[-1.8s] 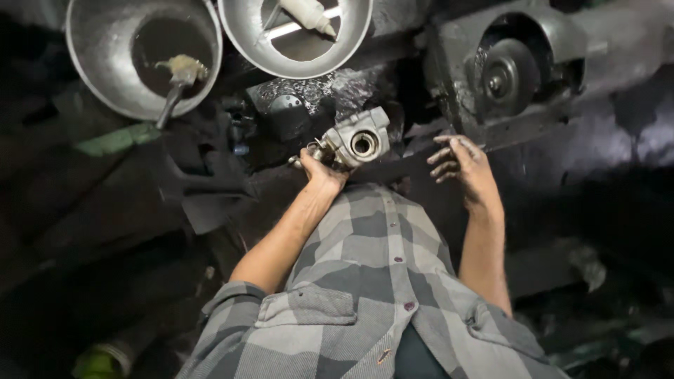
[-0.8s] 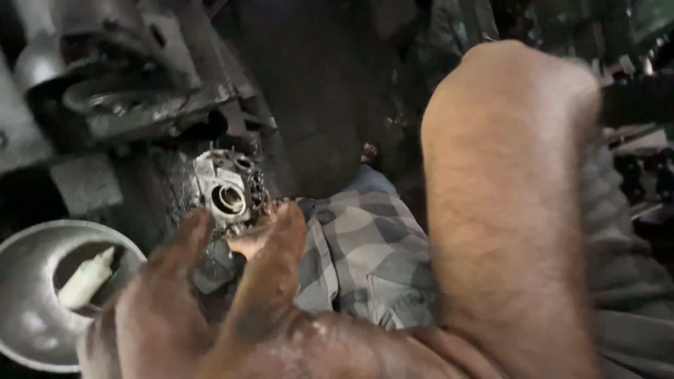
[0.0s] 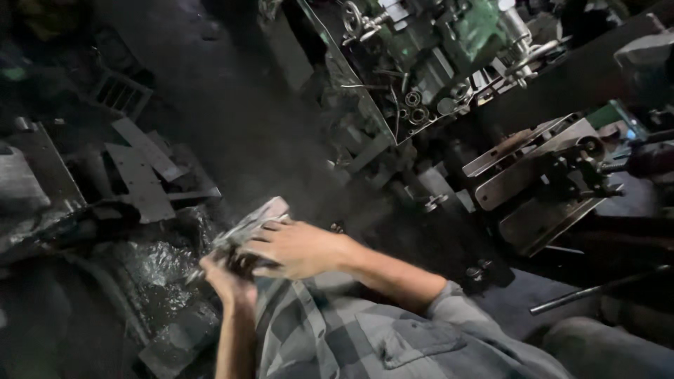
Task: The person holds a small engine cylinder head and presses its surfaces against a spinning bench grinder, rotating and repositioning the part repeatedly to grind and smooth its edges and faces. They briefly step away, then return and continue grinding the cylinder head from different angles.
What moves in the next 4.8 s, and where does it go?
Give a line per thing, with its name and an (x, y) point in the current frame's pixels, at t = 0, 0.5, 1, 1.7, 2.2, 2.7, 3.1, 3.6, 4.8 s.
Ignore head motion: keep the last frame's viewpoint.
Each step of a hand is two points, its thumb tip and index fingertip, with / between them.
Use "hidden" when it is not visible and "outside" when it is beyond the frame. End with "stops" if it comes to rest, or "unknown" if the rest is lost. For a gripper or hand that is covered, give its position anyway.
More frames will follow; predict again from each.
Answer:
silver aluminium cylinder head: (246, 238) (332, 203) (379, 131) (395, 110) (398, 103) hidden hidden hidden hidden
dark finned engine cylinder block: hidden hidden hidden hidden hidden outside outside hidden (83, 214)
left hand: (206, 252)/(226, 237) (319, 208)/(315, 190) (333, 169)/(331, 157) (231, 144)/(232, 147) (214, 121)/(216, 124) (185, 105)/(185, 120) (194, 83)/(194, 103) (210, 118)/(217, 134) (62, 227)/(72, 220)
right hand: (258, 277)/(244, 250) (288, 215)/(277, 195) (401, 125)/(406, 104) (372, 139)/(373, 115) (335, 113)/(345, 111) outside outside unknown

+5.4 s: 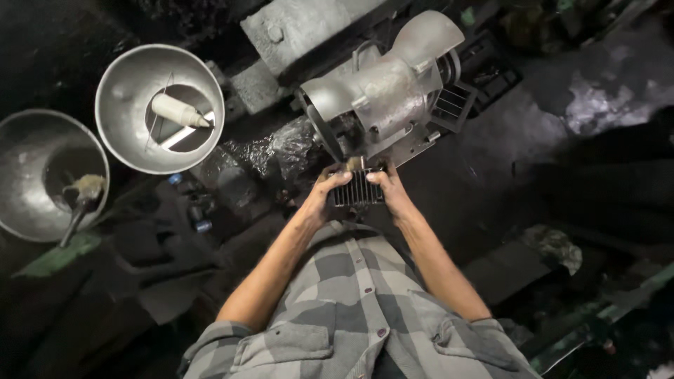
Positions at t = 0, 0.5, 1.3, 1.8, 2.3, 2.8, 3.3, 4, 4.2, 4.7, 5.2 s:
dark finned engine cylinder block: (356, 186) (355, 183) (347, 183) (346, 182) (352, 184) (344, 188) (335, 180) (334, 211) (340, 203) (357, 187) (347, 189)
left hand: (347, 177)/(349, 165) (345, 175)/(356, 163) (339, 174)/(351, 162) (340, 170)/(356, 166) (343, 163)/(371, 171) (335, 164)/(369, 173) (326, 157)/(352, 165) (324, 210)/(321, 181) (339, 200)/(338, 172) (349, 178)/(353, 158) (341, 178)/(351, 162)
right hand: (372, 177)/(373, 159) (368, 178)/(390, 145) (357, 174)/(375, 153) (352, 175)/(378, 157) (352, 181)/(387, 167) (343, 186)/(383, 170) (334, 176)/(370, 163) (377, 202)/(347, 188) (381, 192)/(363, 185) (387, 172)/(377, 167) (373, 174)/(367, 165)

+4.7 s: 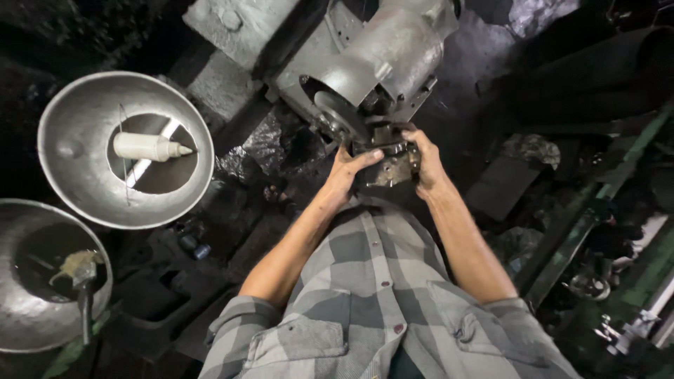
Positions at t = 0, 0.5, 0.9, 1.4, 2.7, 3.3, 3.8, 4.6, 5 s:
dark finned engine cylinder block: (384, 160) (372, 166) (373, 161) (380, 166) (355, 154) (358, 195) (377, 169) (365, 164) (356, 168)
left hand: (378, 155)/(367, 132) (364, 157)/(362, 136) (357, 150)/(368, 133) (358, 154)/(386, 144) (328, 134)/(373, 125) (333, 182)/(333, 167) (362, 167)/(356, 153) (340, 148)/(374, 144) (336, 144)/(367, 143)
right hand: (409, 134)/(393, 133) (396, 141)/(382, 134) (372, 163)/(387, 135) (369, 174)/(400, 141) (340, 163)/(382, 136) (393, 170)/(355, 167) (398, 154)/(383, 141) (366, 160)/(387, 131) (357, 163)/(380, 136)

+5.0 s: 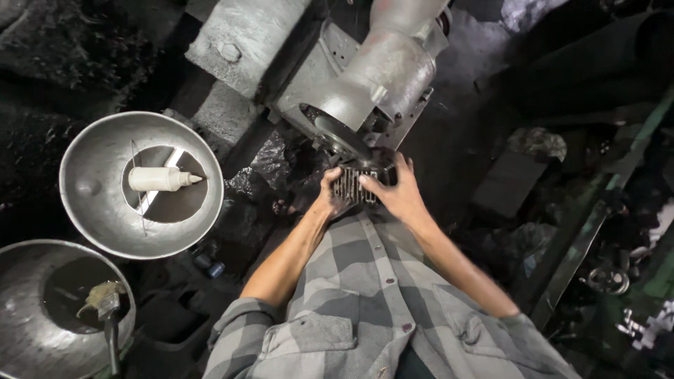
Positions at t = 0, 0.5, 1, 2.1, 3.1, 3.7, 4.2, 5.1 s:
dark finned engine cylinder block: (361, 183) (359, 174) (347, 198) (386, 179) (367, 177) (370, 178) (359, 204) (385, 180)
left hand: (340, 161)/(370, 157) (337, 151)/(374, 146) (324, 177)/(355, 178) (370, 175)/(358, 154) (350, 160)/(376, 155) (350, 158)/(389, 150) (333, 193)/(363, 174) (372, 182)/(371, 164)
right hand: (362, 179)/(382, 150) (357, 176)/(388, 145) (369, 182)/(380, 157) (387, 178)/(383, 141) (355, 181)/(381, 140) (355, 181)/(393, 142) (363, 201)/(387, 167) (389, 179)/(406, 148)

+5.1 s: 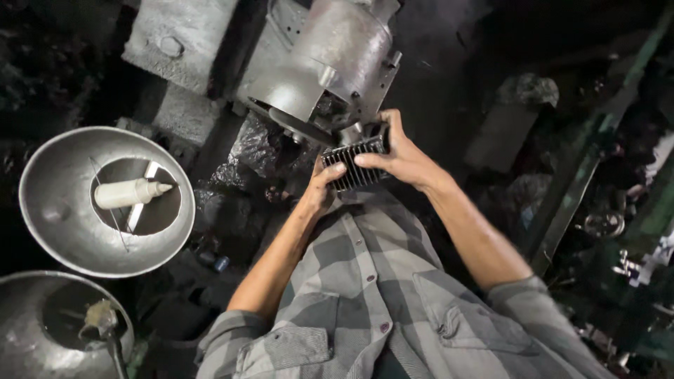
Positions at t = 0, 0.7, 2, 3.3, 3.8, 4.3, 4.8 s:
dark finned engine cylinder block: (356, 160) (342, 163) (364, 177) (341, 182) (356, 183) (355, 181) (347, 180)
left hand: (343, 164)/(342, 144) (332, 167)/(322, 142) (376, 200)/(333, 164) (351, 186)/(313, 168) (316, 171)/(354, 162) (365, 198)/(322, 167) (323, 178)/(347, 166)
right hand: (358, 160)/(373, 123) (347, 162)/(354, 122) (392, 148)/(366, 147) (363, 149)/(342, 151) (408, 151)/(388, 144) (383, 152)/(358, 144) (376, 164)/(370, 153)

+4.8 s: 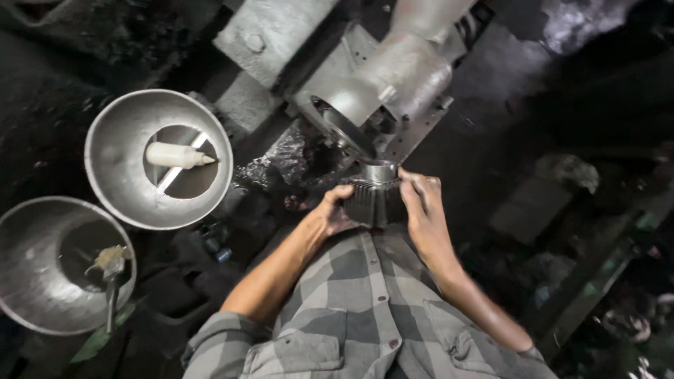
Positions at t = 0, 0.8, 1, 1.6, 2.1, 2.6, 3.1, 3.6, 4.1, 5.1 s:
dark finned engine cylinder block: (374, 198) (419, 199) (405, 186) (389, 183) (380, 176) (389, 192) (403, 169) (376, 174) (387, 170) (388, 173)
left hand: (351, 190)/(376, 187) (396, 218)/(405, 192) (384, 199)/(396, 181) (373, 187)/(387, 177) (366, 183)/(376, 171) (377, 202)/(372, 167) (387, 178)/(393, 172) (366, 185)/(371, 179) (377, 180)/(385, 178) (373, 177)/(387, 177)
right hand: (407, 187)/(403, 177) (464, 198)/(440, 180) (437, 173)/(420, 164) (416, 166)/(408, 156) (407, 156)/(396, 156) (415, 164)/(398, 166) (433, 150)/(417, 145) (403, 147)/(386, 147) (414, 144)/(397, 143) (409, 156)/(398, 150)

